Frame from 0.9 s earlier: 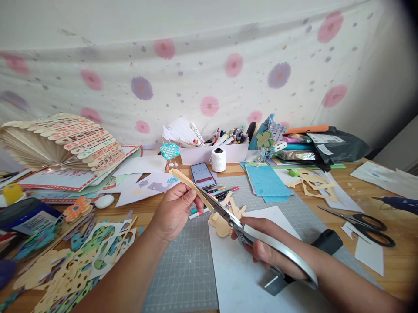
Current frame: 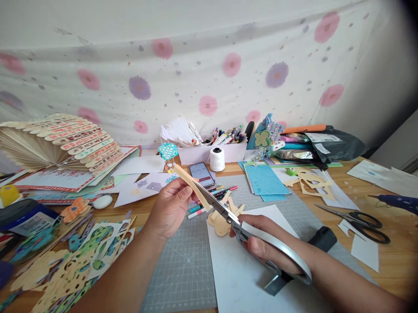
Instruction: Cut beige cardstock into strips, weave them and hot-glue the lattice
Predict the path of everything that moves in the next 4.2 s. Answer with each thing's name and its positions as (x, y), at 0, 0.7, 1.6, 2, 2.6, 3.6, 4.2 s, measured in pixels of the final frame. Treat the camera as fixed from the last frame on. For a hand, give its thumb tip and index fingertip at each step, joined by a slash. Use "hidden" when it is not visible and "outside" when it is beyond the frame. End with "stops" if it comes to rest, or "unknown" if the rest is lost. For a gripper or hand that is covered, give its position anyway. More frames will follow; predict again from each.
beige cardstock piece: (192, 184) (194, 190) (198, 193) (198, 194) (199, 196) (199, 198) (201, 198)
left hand: (194, 187)/(196, 183) (189, 183)/(184, 190) (195, 187)/(191, 194) (197, 189)/(192, 195) (198, 191)/(194, 197) (189, 182)/(185, 184) (191, 184)/(188, 187)

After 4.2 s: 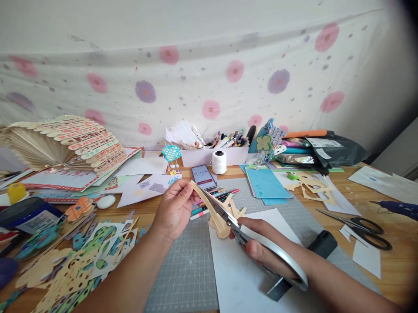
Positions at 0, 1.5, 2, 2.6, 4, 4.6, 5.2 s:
large silver-handled scissors: (244, 233) (256, 201) (257, 198) (247, 200) (254, 223) (251, 225) (250, 226)
beige cardstock piece: (205, 200) (219, 203) (230, 201) (222, 205) (184, 181) stops
narrow beige cardstock strip: hidden (226, 228) (226, 231) hidden (217, 241) stops
left hand: (196, 186)/(193, 189) (211, 194)/(208, 196) (224, 205)/(223, 199) (236, 212)/(233, 213) (188, 178)/(185, 180) (191, 179)/(188, 182) (194, 180)/(191, 184)
right hand: (249, 246)/(233, 245) (243, 216)/(243, 207) (241, 217)/(242, 203) (236, 223)/(236, 206) (249, 246)/(249, 232) (250, 244)/(246, 236) (248, 246)/(252, 239)

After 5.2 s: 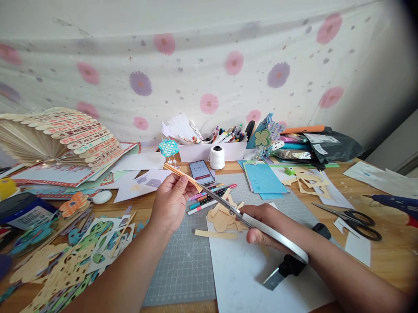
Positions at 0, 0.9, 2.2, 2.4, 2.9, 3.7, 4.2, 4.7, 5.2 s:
large silver-handled scissors: (248, 219) (245, 221) (240, 221) stops
beige cardstock piece: (184, 177) (186, 178) (191, 181) (192, 180) (194, 182) (197, 187) (199, 188) (202, 190) (203, 191)
left hand: (191, 175)/(188, 179) (192, 176)/(190, 180) (200, 181)/(199, 186) (202, 183)/(201, 188) (206, 185)/(204, 190) (194, 177)/(192, 183) (196, 179)/(195, 186) (198, 180)/(197, 187) (200, 181)/(199, 188)
right hand: (245, 239)/(249, 232) (241, 239)/(240, 231) (239, 236)/(231, 229) (238, 237)/(234, 233) (237, 239)/(231, 233) (236, 240)/(237, 235) (240, 242)/(233, 234) (237, 237)/(229, 231) (237, 237)/(228, 232)

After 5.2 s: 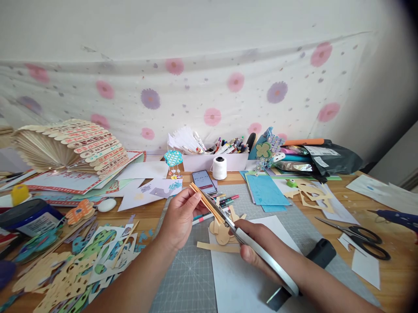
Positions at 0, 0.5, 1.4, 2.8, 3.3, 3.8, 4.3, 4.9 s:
large silver-handled scissors: (240, 233) (241, 233) (240, 233) (248, 230) (246, 235) (246, 237) stops
beige cardstock piece: (207, 202) (209, 205) (213, 210) (188, 186) (184, 183) (184, 185) stops
left hand: (204, 192)/(202, 199) (208, 195)/(206, 202) (211, 198)/(211, 202) (179, 182)/(180, 183) (176, 184)/(177, 182) (177, 184)/(178, 180) (177, 184)/(177, 179) (181, 180)/(178, 180)
right hand: (240, 249)/(231, 244) (240, 249)/(232, 243) (237, 252)/(232, 241) (261, 235)/(240, 236) (267, 241)/(237, 250) (268, 239)/(237, 252) stops

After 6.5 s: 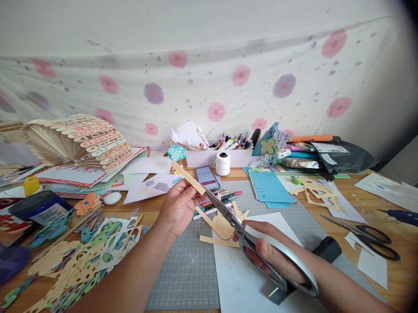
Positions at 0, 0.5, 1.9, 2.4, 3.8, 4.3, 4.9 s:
beige cardstock piece: (189, 178) (189, 179) (196, 183) (197, 184) (200, 186) (201, 185) (202, 188)
left hand: (202, 185)/(198, 185) (202, 187)/(199, 186) (209, 191)/(205, 189) (210, 193)/(206, 190) (214, 193)/(210, 193) (204, 189)/(207, 183) (203, 185)/(202, 188)
right hand: (260, 243)/(237, 249) (257, 243)/(237, 246) (249, 242)/(235, 246) (249, 242)/(236, 247) (247, 242)/(235, 250) (246, 240)/(233, 245) (247, 245)/(234, 247)

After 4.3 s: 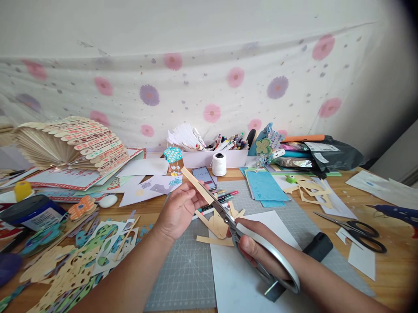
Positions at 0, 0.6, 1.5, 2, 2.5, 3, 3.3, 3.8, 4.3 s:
beige cardstock piece: (197, 185) (198, 189) (201, 191) (202, 192) (202, 193) (203, 193) (203, 194) (207, 193) (204, 198)
left hand: (199, 189)/(203, 184) (199, 186)/(198, 189) (202, 189)/(200, 192) (203, 190)/(201, 194) (204, 191)/(203, 195) (206, 192)/(203, 197) (207, 193)/(205, 197) (217, 201)/(215, 204) (196, 184)/(193, 186)

